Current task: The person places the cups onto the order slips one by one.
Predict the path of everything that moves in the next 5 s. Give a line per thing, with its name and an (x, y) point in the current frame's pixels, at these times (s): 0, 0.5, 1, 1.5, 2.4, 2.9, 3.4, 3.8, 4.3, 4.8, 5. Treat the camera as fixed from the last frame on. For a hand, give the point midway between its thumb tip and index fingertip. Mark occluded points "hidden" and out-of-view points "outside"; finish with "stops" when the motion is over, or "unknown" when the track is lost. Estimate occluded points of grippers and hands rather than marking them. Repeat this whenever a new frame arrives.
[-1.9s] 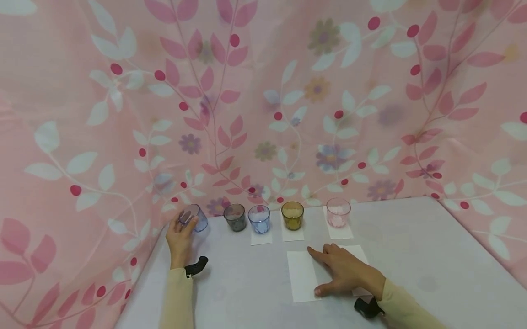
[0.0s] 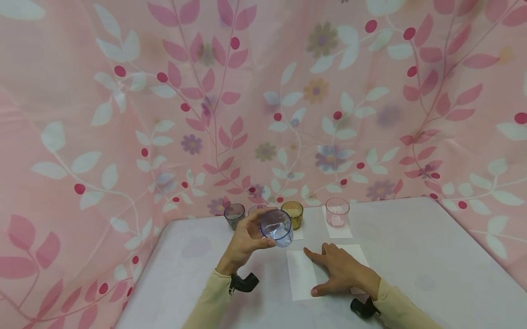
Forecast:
clear blue cup: (278, 228) (295, 248) (298, 257) (301, 262) stops
left hand: (275, 227) (294, 244) (297, 255) (300, 261) (301, 263) (294, 252) (236, 210) (222, 208) (228, 214) stops
right hand: (306, 274) (308, 276) (308, 276) (309, 276) (309, 277) (309, 277) (309, 277) (310, 277) (326, 260) (353, 258) (358, 262)

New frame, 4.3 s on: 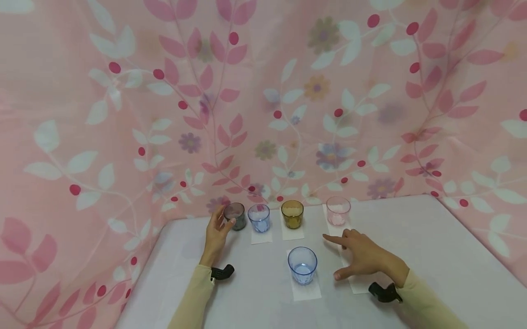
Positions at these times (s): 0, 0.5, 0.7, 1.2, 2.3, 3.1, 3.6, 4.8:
smoky grey cup: (236, 217) (236, 217) (236, 217) (234, 216) (227, 206) (274, 214) (308, 226) (361, 248)
left hand: (227, 213) (226, 212) (226, 212) (231, 213) (222, 204) (269, 213) (305, 223) (359, 243)
right hand: (327, 260) (355, 257) (360, 262) (363, 267) (362, 268) (363, 267) (362, 268) (366, 273)

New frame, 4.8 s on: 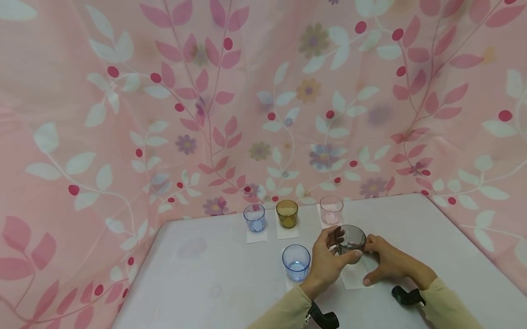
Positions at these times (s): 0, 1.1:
smoky grey cup: (351, 243) (353, 255)
left hand: (350, 239) (354, 254)

